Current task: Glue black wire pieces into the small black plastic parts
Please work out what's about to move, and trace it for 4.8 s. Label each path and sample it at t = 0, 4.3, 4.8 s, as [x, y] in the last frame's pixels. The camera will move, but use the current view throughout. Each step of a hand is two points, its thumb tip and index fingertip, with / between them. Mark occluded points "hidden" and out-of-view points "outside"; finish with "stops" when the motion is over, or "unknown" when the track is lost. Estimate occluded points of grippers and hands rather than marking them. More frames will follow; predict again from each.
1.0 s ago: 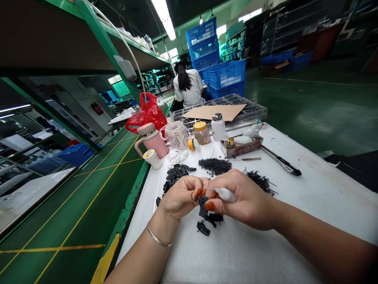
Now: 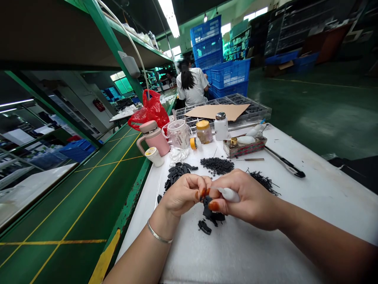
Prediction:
small black plastic part: hidden [179, 169] [177, 180]
left hand: [206, 194]/[201, 197] [177, 167]/[187, 161] [179, 167]/[184, 166]

